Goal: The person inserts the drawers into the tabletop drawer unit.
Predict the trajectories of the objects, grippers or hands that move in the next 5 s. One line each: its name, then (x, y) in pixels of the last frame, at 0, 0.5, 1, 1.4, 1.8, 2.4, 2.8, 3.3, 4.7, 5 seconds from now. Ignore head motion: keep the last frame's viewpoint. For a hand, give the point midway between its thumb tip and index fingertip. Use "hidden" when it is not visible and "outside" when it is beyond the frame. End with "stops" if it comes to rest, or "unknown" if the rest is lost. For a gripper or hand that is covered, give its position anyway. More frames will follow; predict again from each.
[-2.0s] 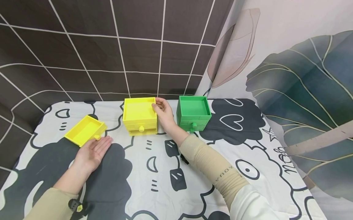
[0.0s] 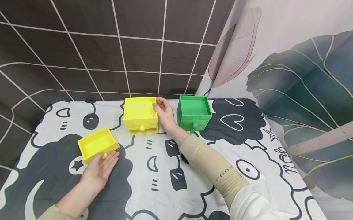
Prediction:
small yellow drawer with knob: (98, 145) (112, 148) (119, 148) (127, 148) (137, 145) (143, 142) (143, 141) (144, 141) (142, 137) (143, 135)
left hand: (109, 150) (122, 155) (129, 157) (136, 158) (145, 156) (149, 154) (149, 153) (150, 151) (149, 144) (148, 141)

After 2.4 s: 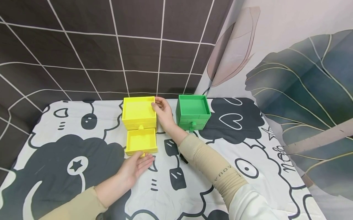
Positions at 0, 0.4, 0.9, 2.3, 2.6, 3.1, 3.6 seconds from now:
small yellow drawer with knob: (142, 142) (142, 141) (142, 141) (141, 136) (142, 135) (141, 132) (141, 132)
left hand: (148, 154) (149, 153) (149, 151) (148, 144) (147, 140) (146, 135) (146, 132)

